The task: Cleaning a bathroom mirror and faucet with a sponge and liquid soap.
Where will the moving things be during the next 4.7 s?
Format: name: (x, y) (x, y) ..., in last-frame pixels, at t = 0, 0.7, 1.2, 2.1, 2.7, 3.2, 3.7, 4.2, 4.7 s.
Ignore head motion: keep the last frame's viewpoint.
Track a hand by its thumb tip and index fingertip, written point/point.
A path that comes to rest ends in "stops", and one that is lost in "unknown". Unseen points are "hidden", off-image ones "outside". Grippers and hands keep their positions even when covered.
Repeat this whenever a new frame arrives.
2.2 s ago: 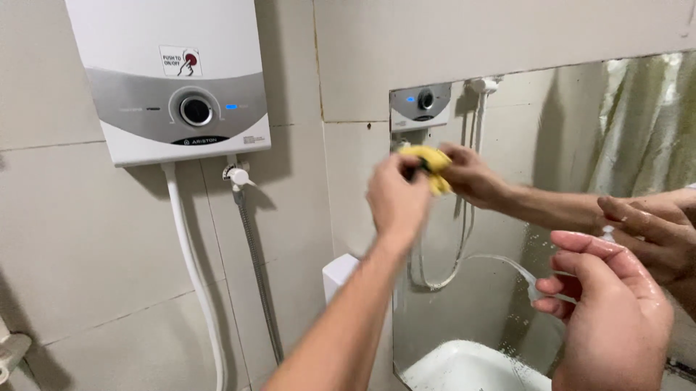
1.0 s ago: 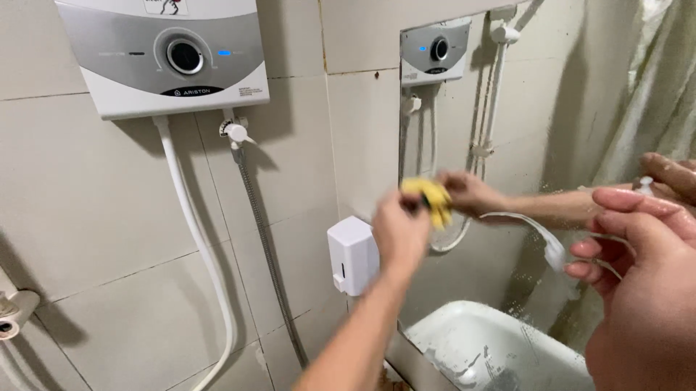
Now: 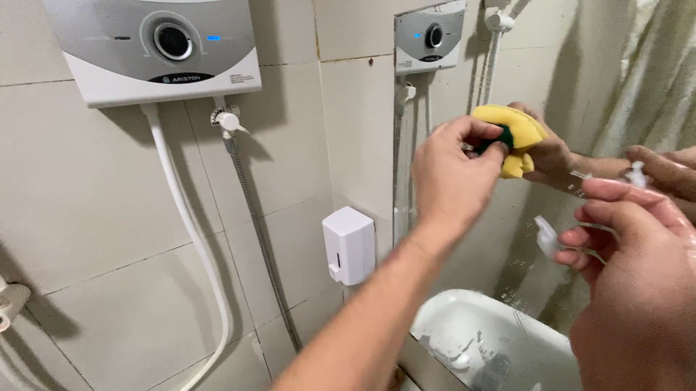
yellow and green sponge: (503, 134) (523, 163) (575, 174) outside outside outside (638, 380) (657, 301) (562, 254)
left hand: (499, 143)/(495, 132) (421, 202)/(424, 180) (344, 236)/(362, 215) (388, 297)/(411, 279) (403, 325)/(427, 310) (401, 345)/(425, 327) (393, 357)/(417, 339) (380, 351)/(403, 329) (351, 332)/(373, 314)
right hand: (602, 210)/(595, 191) (503, 175)/(518, 163) (550, 184)/(567, 168) (684, 313)/outside outside outside (596, 381)/(622, 380) (620, 310)/(640, 289) (549, 268)/(556, 259)

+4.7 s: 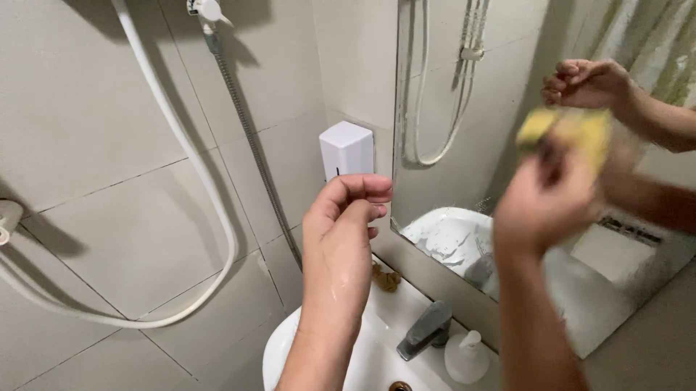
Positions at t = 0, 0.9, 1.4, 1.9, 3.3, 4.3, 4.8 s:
yellow and green sponge: (560, 134) (402, 98) (394, 115) (399, 172) (551, 258) (566, 330) (552, 326)
left hand: (368, 204)/(387, 188) (308, 191)/(330, 171) (286, 209)/(305, 188) (296, 225)/(315, 208) (363, 253)/(378, 230) (395, 272)/(415, 255) (374, 261)/(393, 243)
right hand: (546, 150)/(554, 139) (391, 127)/(396, 122) (387, 138)/(389, 141) (394, 199)/(398, 197) (533, 273)/(544, 264) (547, 345)/(556, 337) (531, 340)/(539, 331)

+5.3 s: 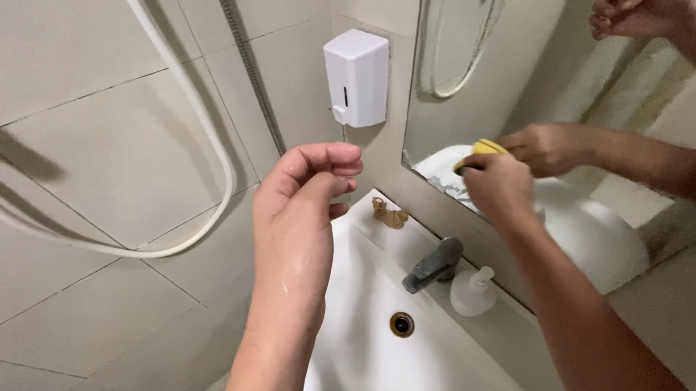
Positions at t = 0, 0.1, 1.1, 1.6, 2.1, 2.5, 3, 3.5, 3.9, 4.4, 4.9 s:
yellow and green sponge: (480, 154) (460, 144) (407, 135) (390, 328) (423, 338) (412, 317) (407, 317) (403, 317) (396, 304) (411, 312) (397, 301)
chrome faucet lever: (437, 260) (437, 260) (437, 260) (437, 260) (442, 253) (444, 254) (450, 249) stops
left hand: (332, 177)/(354, 156) (326, 179)/(348, 161) (324, 206)/(342, 187) (403, 219)/(401, 224) (446, 268)/(439, 286) (425, 262)/(418, 264) (434, 252)/(437, 251) (394, 264)/(394, 278) (384, 269)/(389, 282) stops
right hand: (471, 173)/(464, 167) (448, 165)/(446, 162) (385, 153)/(406, 152) (387, 347)/(393, 324) (418, 322)/(419, 320) (413, 309)/(412, 311) (407, 292)/(405, 302) (399, 310)/(388, 301) (405, 281)/(384, 284) (405, 298)/(410, 301) (407, 291)/(398, 304)

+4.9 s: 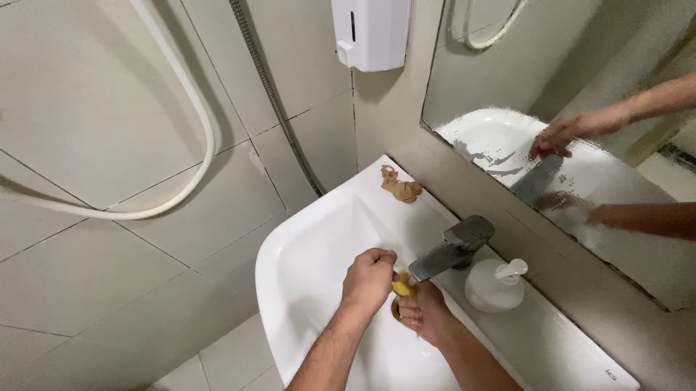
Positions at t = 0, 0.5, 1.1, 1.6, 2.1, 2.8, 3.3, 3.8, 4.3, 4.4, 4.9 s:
yellow and green sponge: (402, 286) (402, 289) (400, 294) (409, 302) (410, 295) hidden hidden (415, 308) stops
left hand: (391, 254)/(395, 261) (392, 253)/(398, 259) (394, 250)/(398, 256) (408, 244)/(413, 249) (411, 245)/(413, 248) (428, 239)/(427, 252) (436, 240)/(428, 249) (442, 241)/(437, 249) stops
right hand: (414, 276)/(402, 290) (407, 299)/(393, 273) (401, 296)/(393, 286) (410, 269)/(402, 283) (407, 272)/(407, 283) (393, 273)/(397, 282) (397, 275)/(404, 286) (400, 270)/(406, 285) stops

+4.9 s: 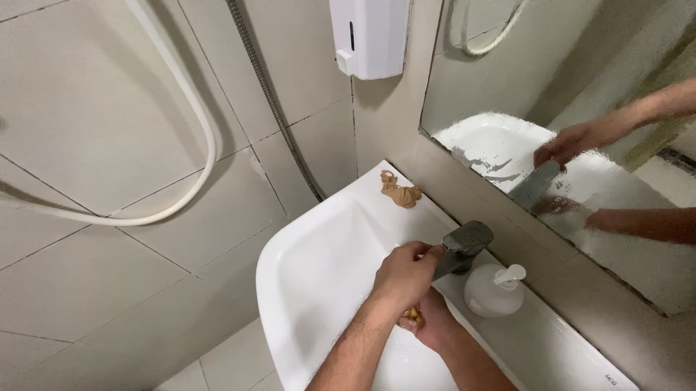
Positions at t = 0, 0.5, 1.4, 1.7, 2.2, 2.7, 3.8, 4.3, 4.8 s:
yellow and green sponge: (414, 315) (415, 315) (417, 320) (410, 304) (413, 301) (413, 301) (414, 302) (416, 305) (400, 315)
chrome faucet lever: (468, 238) (468, 238) (455, 248) stops
left hand: (438, 248)/(436, 254) (438, 248)/(436, 252) (425, 267)/(420, 270) (374, 289)/(347, 274) (302, 363)/(285, 329) (298, 363)/(287, 330) (297, 366)/(288, 330) (295, 376)/(286, 329) (321, 307)/(308, 278)
right hand: (401, 276)/(402, 292) (401, 280)/(409, 293) (402, 289)/(401, 292) (417, 312)/(400, 284) (420, 305)/(408, 282) (419, 300)/(408, 285) (421, 302)/(408, 286) (429, 297)/(413, 291) (409, 308)/(393, 305)

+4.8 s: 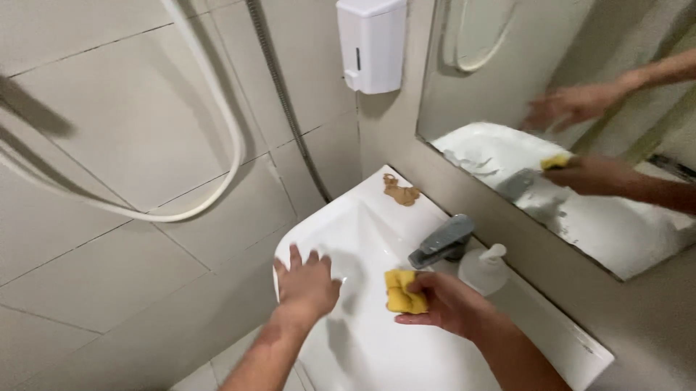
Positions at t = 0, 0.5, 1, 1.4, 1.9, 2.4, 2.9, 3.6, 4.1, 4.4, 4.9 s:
yellow and green sponge: (405, 292) (431, 201) (453, 150) outside outside hidden hidden hidden outside outside outside
left hand: (336, 286)/(323, 262) (398, 164)/(383, 134) (432, 91)/(411, 51) (454, 2)/outside outside outside outside outside outside outside outside
right hand: (412, 285)/(399, 285) (430, 207)/(425, 163) (453, 151)/(463, 94) outside outside unknown

